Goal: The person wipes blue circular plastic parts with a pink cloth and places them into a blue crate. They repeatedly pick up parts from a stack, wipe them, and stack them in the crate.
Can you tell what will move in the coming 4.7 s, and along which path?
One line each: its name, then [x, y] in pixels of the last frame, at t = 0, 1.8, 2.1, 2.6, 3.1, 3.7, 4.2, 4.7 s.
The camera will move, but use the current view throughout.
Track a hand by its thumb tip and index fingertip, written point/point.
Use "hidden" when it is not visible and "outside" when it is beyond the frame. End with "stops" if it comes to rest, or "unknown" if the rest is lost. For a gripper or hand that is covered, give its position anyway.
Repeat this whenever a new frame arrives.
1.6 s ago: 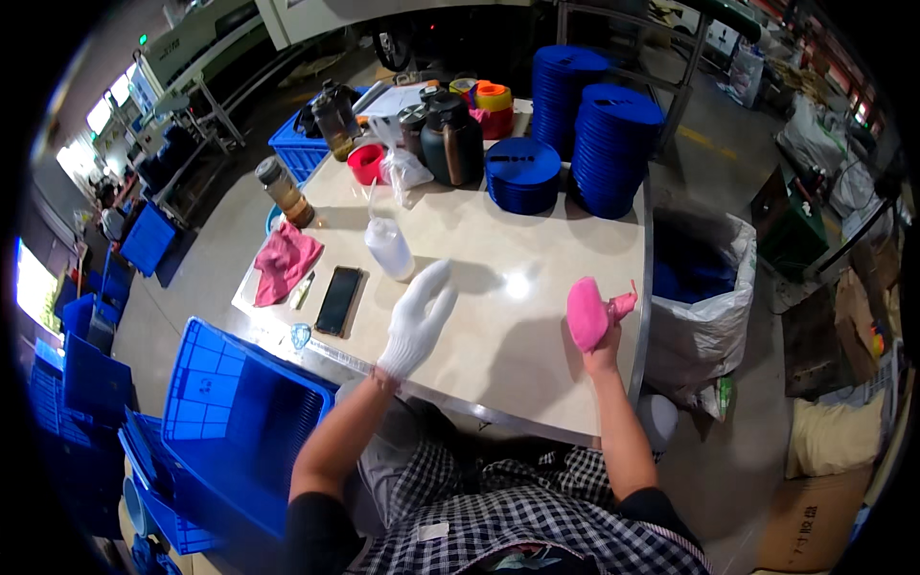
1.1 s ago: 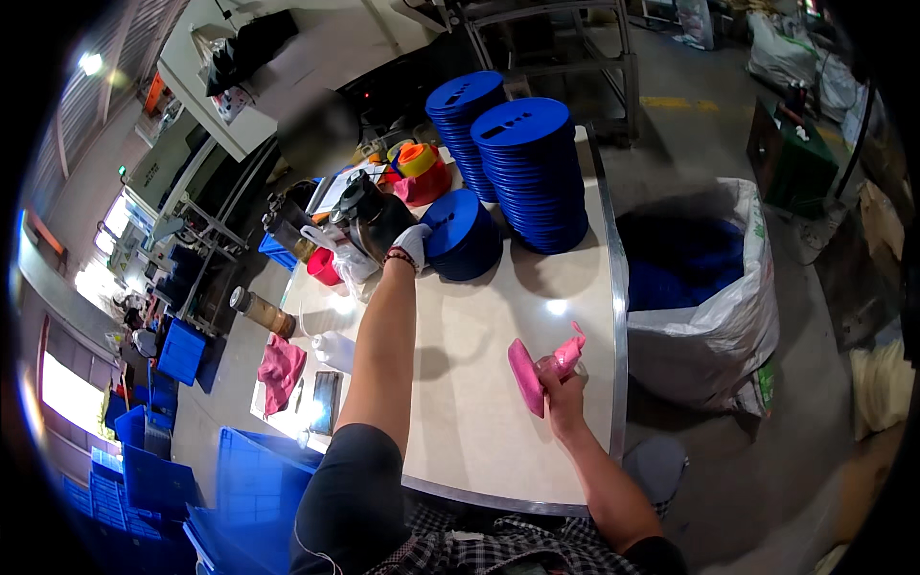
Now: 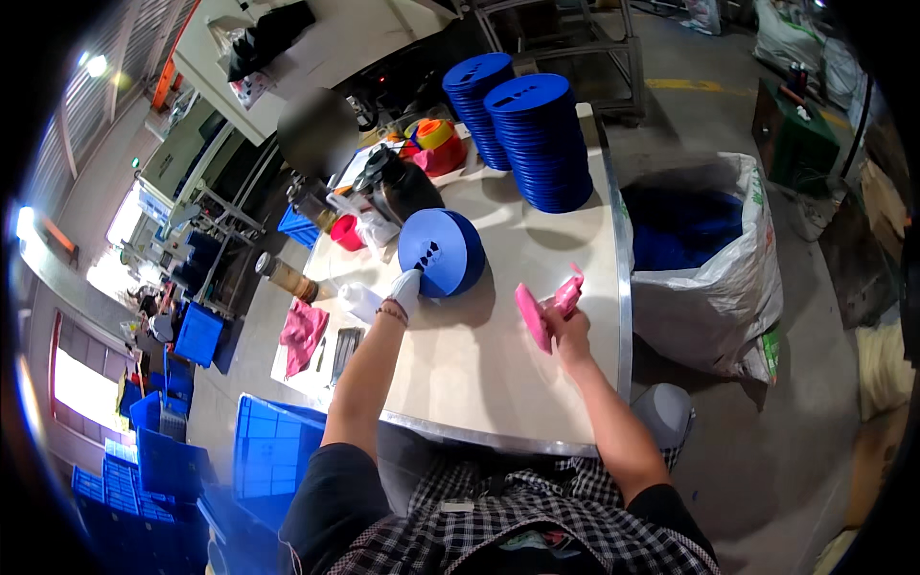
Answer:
pink cloth wiping pad: [538, 313] [579, 378] [451, 362] [449, 371] [510, 338] [578, 293] [531, 374] [443, 473]
short stack of blue plastic discs: [441, 253] [399, 390] [355, 437] stops
left hand: [424, 274]/[427, 269] [453, 354]/[459, 349] [466, 382]/[463, 366] [479, 384]/[460, 364] [485, 391]/[493, 382] [477, 386]/[468, 367] [484, 378]/[475, 361] [485, 389]/[498, 377]
right hand: [548, 306]/[545, 307] [587, 380]/[594, 357] [467, 357]/[472, 345] [467, 364]/[468, 347] [509, 350]/[515, 341] [568, 292]/[583, 280] [533, 381]/[541, 378] [452, 477]/[448, 466]

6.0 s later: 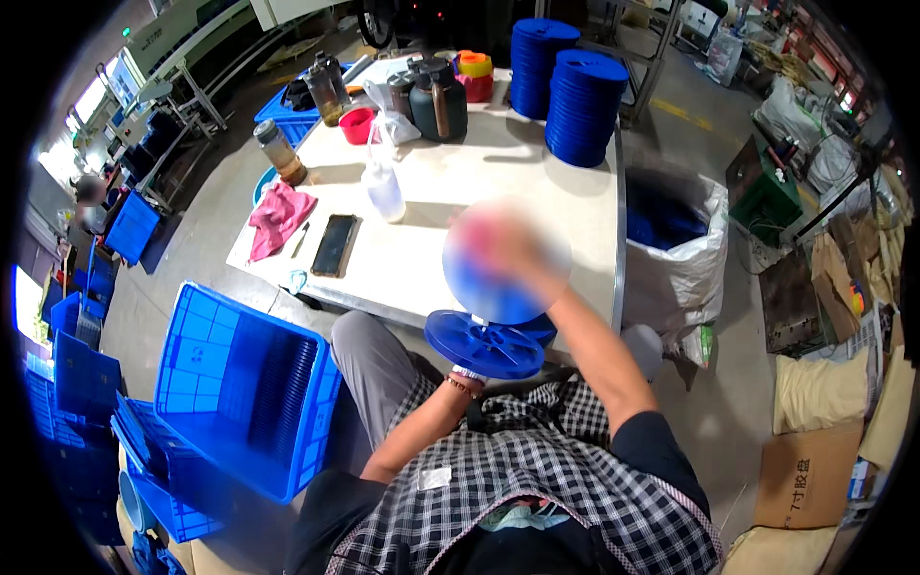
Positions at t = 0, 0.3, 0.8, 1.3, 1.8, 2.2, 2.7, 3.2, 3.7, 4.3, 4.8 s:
pink cloth wiping pad: [482, 241] [521, 281] [516, 206] [579, 247] [443, 312] [485, 274] [469, 329] [512, 236] [525, 303] [556, 333] [586, 272]
bunch of blue plastic discs: [484, 345] [474, 334] [498, 351] [488, 343] [485, 358] [479, 345] [460, 352] [478, 353] [454, 315] [425, 291] [446, 335]
left hand: [490, 309]/[494, 298] [484, 304]/[494, 296] [501, 310]/[501, 291] [495, 298]/[504, 282] [484, 302]/[489, 284] [486, 307]/[494, 289] [473, 314]/[488, 295] [491, 311]/[495, 301] [471, 300]/[475, 300] [463, 288]/[462, 282] [490, 307]/[488, 297]
right hand: [486, 249]/[487, 245] [519, 289]/[527, 281] [503, 223]/[512, 213] [581, 254]/[594, 239] [459, 315]/[465, 288] [492, 290]/[504, 273] [472, 325]/[476, 305] [516, 239]/[527, 227] [527, 301]/[543, 286] [560, 325]/[561, 326] [593, 265]/[591, 268]

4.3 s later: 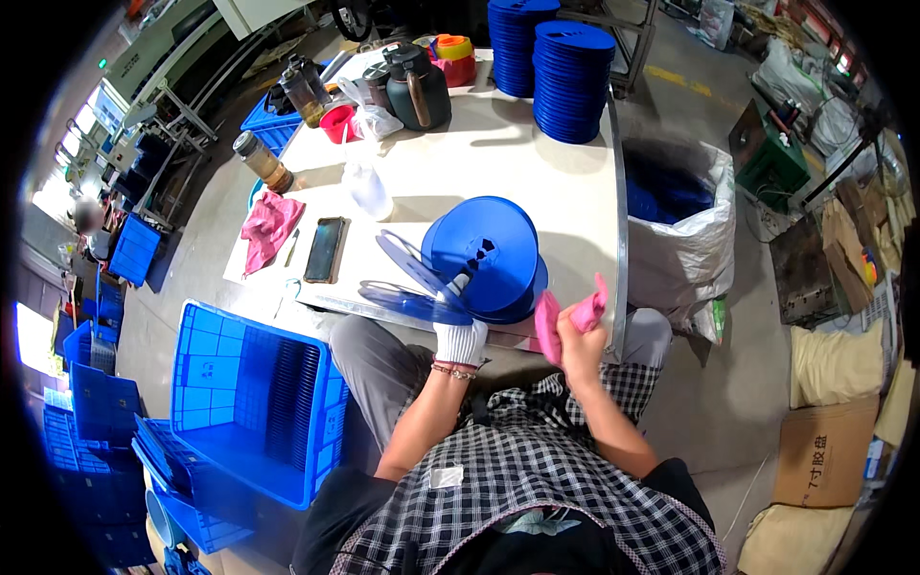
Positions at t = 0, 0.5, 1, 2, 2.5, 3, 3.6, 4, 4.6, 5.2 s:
pink cloth wiping pad: [558, 323] [587, 256] [489, 283] [600, 231] [452, 348] [478, 291] [508, 237] [487, 294] [578, 214] [511, 312]
bunch of blue plastic discs: [418, 289] [443, 332] [458, 345] [492, 351] [468, 358] [497, 355] [488, 364] [470, 360] [480, 354] [462, 337]
left hand: [457, 282]/[456, 276] [486, 301]/[485, 290] [491, 309]/[493, 298] [499, 301]/[499, 279] [497, 312]/[494, 288] [495, 301]/[494, 277] [501, 316]/[501, 293] [498, 318]/[498, 297] [496, 321]/[496, 297] [489, 306]/[488, 282]
right hand: [561, 315]/[562, 316] [593, 249]/[592, 251] [504, 268]/[512, 253] [600, 243]/[608, 224] [463, 337]/[466, 326] [479, 295]/[481, 285] [508, 252]/[516, 238] [506, 274]/[509, 260] [581, 216]/[591, 206] [498, 308]/[497, 284]

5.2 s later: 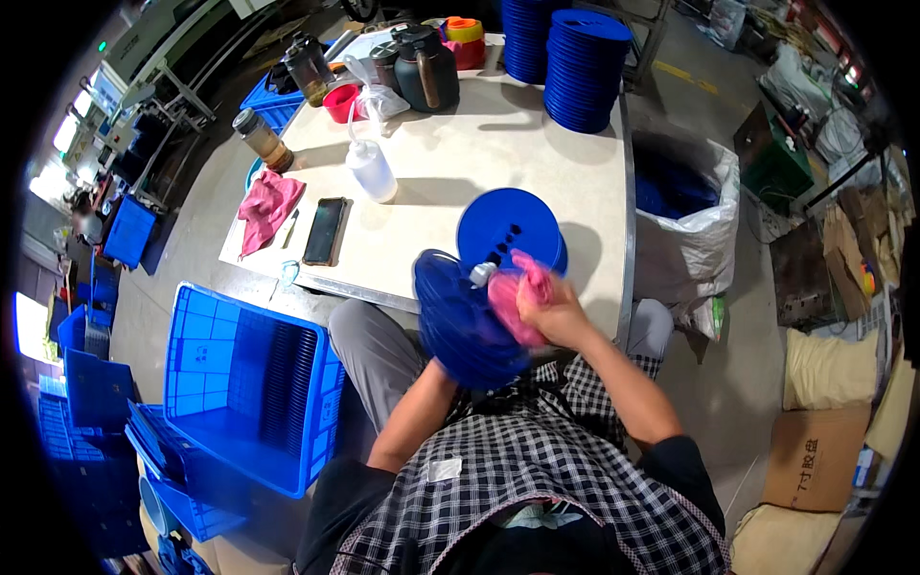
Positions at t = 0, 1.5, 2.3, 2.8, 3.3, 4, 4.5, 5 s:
pink cloth wiping pad: [517, 300] [536, 263] [559, 282] [488, 264] [516, 295] [521, 247] [540, 248] [516, 315]
bunch of blue plastic discs: [466, 325] [474, 349] [470, 345] [475, 355] [476, 342] [471, 350] [472, 359] [450, 344]
left hand: [494, 293]/[494, 269] [490, 306]/[485, 273] [492, 308]/[491, 284] [502, 328]/[502, 293] [503, 327]/[498, 290] [505, 319]/[499, 290] [500, 326]/[495, 300] [485, 321]/[482, 300]
right hand: [505, 297]/[504, 272] [526, 280]/[544, 258] [561, 282]/[571, 267] [505, 269]/[512, 254] [522, 304]/[531, 287] [527, 248]/[540, 236] [531, 251]/[545, 241] [512, 314]/[514, 300]

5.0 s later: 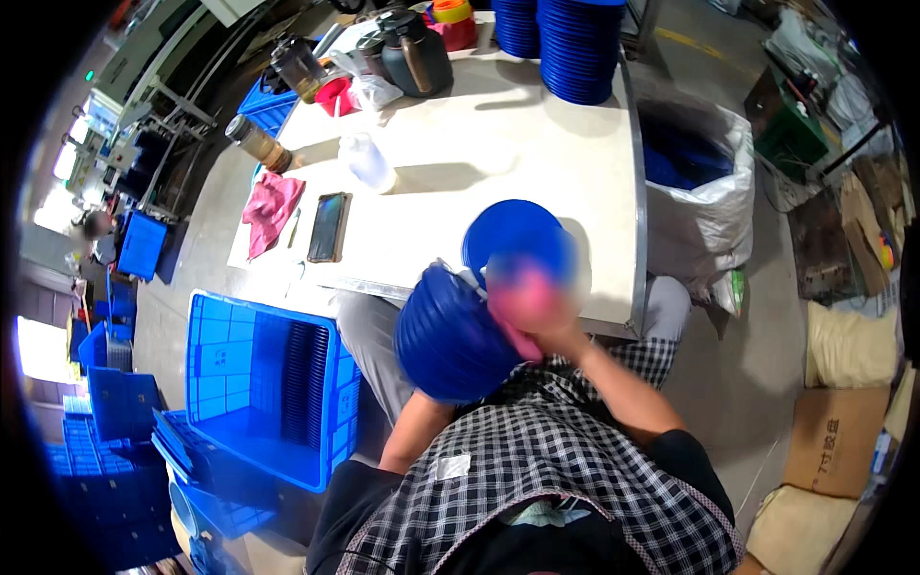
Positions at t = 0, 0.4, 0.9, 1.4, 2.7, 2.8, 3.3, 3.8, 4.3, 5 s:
pink cloth wiping pad: [519, 303] [505, 291] [603, 233] [587, 235] [449, 278] [489, 290] [495, 359] [502, 325] [508, 298] [454, 243]
bunch of blue plastic discs: [454, 336] [467, 347] [461, 350] [471, 358] [486, 353] [485, 348] [460, 340] [477, 369] [478, 359] [496, 360]
left hand: [489, 311]/[484, 289] [484, 308]/[482, 289] [492, 313]/[489, 294] [501, 304]/[484, 265] [482, 294]/[477, 264] [469, 283]/[468, 255] [485, 278]/[485, 252] [477, 309]/[477, 296] [455, 292]/[434, 268] [481, 312]/[476, 291]
right hand: [515, 302]/[516, 288] [492, 301]/[487, 277] [594, 233]/[611, 220] [582, 245]/[600, 235] [463, 288]/[472, 280] [492, 294]/[497, 283] [491, 355]/[492, 330] [521, 257]/[530, 239] [500, 314]/[511, 298] [460, 248]/[469, 227]

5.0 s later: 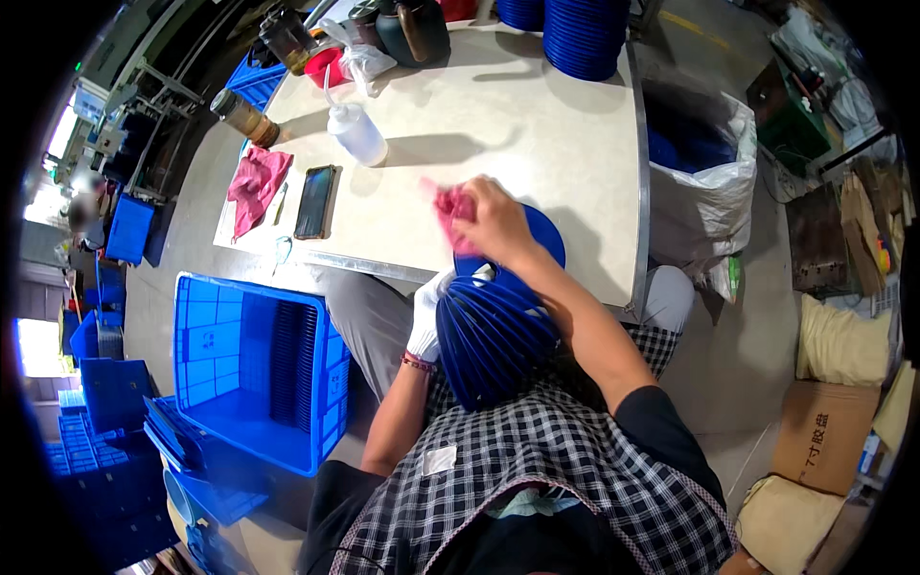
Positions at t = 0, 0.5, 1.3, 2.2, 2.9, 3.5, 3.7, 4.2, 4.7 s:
pink cloth wiping pad: [454, 216] [537, 203] [598, 192] [514, 375] [593, 286] [494, 307] [504, 283] [531, 347] [511, 287]
short stack of blue plastic discs: [520, 249] [520, 249] [520, 249] [520, 249] [499, 255] [601, 291] stops
bunch of blue plastic discs: [494, 339] [480, 321] [478, 330] [455, 327] [463, 335] [485, 346] [489, 349] [458, 350] [481, 354]
left hand: [480, 289]/[475, 266] [477, 303]/[478, 294] [457, 299]/[460, 294] [476, 286]/[472, 258] [468, 289]/[474, 275] [492, 276]/[495, 259] [494, 276]/[496, 256] [489, 272]/[489, 247] [491, 273]/[492, 247]
right hand: [460, 221]/[471, 199] [523, 225]/[535, 210] [597, 191]/[607, 183] [520, 377]/[520, 364] [591, 279]/[587, 273] [493, 286]/[498, 281] [487, 270]/[494, 260] [530, 344]/[533, 331] [518, 286]/[521, 277]

